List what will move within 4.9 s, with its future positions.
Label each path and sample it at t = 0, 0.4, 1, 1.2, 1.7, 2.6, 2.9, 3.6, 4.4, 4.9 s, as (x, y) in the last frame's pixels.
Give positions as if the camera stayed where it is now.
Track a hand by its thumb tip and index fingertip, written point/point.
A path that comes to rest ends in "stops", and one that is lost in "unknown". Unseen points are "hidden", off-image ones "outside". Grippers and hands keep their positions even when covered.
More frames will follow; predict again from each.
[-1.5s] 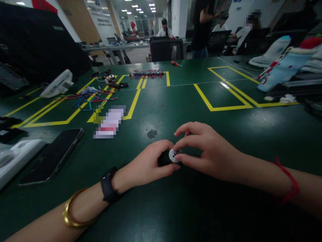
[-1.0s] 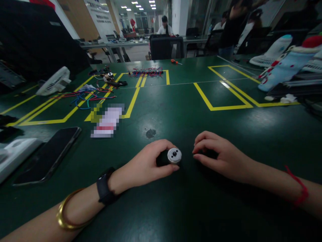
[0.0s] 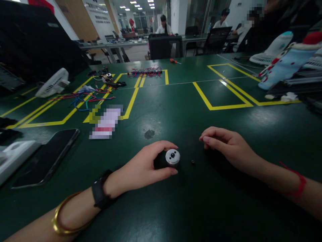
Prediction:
small dark metal gear: (193, 162) (190, 160) (172, 154) (173, 155) (173, 155) (173, 155) (184, 148) (191, 161) stops
left hand: (176, 172)/(179, 151) (176, 175)/(176, 144) (177, 171)/(178, 154) (177, 171)/(178, 154) (176, 171)/(178, 152) (177, 171)/(176, 156) stops
right hand: (203, 140)/(201, 141) (195, 162)/(192, 159) (178, 158)/(172, 157) (189, 150)/(188, 151) (202, 145)/(201, 149) (178, 159)/(172, 155) (187, 153)/(185, 151) (197, 165)/(191, 161) (205, 141)/(202, 142) (194, 164)/(192, 161)

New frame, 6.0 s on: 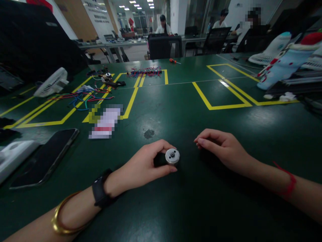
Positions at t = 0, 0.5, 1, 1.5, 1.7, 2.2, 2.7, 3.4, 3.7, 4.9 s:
small dark metal gear: (173, 155) (173, 155) (172, 154) (190, 159) (191, 160) (192, 160) (192, 160) (192, 160) (192, 159) (171, 153)
right hand: (198, 141)/(196, 143) (198, 143)/(195, 145) (179, 158)/(171, 154) (194, 161)/(189, 159) (196, 164)/(189, 161) (206, 136)/(199, 140) (204, 140)/(199, 145) (197, 165)/(190, 158) (198, 162)/(191, 158) (174, 159)/(170, 156)

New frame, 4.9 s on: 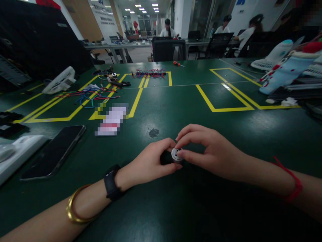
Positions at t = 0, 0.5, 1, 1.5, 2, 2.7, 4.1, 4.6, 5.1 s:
small dark metal gear: (178, 151) (178, 152) (179, 152) (179, 152) (179, 152) (178, 151) (196, 160) stops
right hand: (181, 156)/(177, 153) (182, 155)/(177, 153) (220, 124)/(208, 137) (218, 128)/(207, 138) (202, 148)/(195, 143) (184, 151)/(180, 151) (207, 143)/(204, 144) (206, 143)/(204, 145) (205, 147)/(202, 147)

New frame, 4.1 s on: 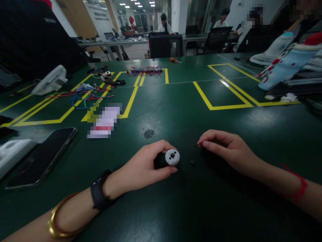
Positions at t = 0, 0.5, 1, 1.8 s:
right hand: (204, 144)/(201, 144) (203, 144)/(201, 146) (202, 148)/(199, 148) (196, 167)/(191, 161)

